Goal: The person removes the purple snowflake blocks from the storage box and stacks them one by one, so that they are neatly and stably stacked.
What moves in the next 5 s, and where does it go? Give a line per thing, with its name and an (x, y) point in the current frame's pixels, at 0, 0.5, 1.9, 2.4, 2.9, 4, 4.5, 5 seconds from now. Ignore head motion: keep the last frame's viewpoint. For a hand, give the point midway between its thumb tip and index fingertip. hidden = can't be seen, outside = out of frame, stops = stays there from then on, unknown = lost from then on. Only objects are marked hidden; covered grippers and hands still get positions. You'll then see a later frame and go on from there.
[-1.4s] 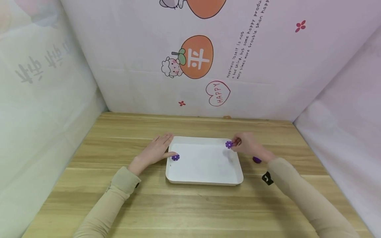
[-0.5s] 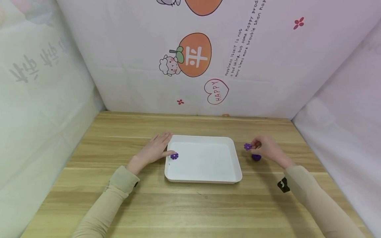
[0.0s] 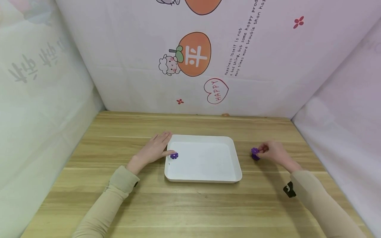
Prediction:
right hand: (261, 154) (263, 157) (263, 157) (262, 156) (248, 147) (206, 145) (192, 148) (184, 152)

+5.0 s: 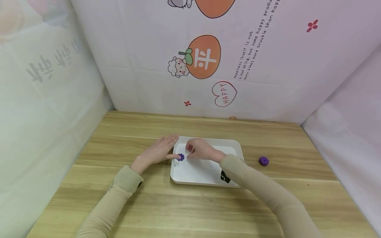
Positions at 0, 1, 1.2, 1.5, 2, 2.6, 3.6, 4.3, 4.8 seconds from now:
purple snowflake block: (180, 157) (180, 157) (181, 157) (181, 157) (184, 157) (184, 157) (186, 157) (201, 153) (217, 149)
right hand: (191, 155) (184, 157) (184, 158) (185, 158) (188, 158) (189, 158) (192, 158) (207, 154) (224, 151)

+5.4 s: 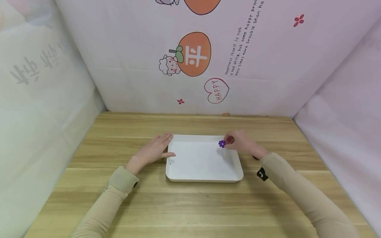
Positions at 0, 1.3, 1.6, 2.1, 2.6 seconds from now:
purple snowflake block: (222, 143) (251, 148) (255, 149) (257, 153) (257, 153)
right hand: (228, 145) (258, 150) (262, 151) (264, 154) (265, 155)

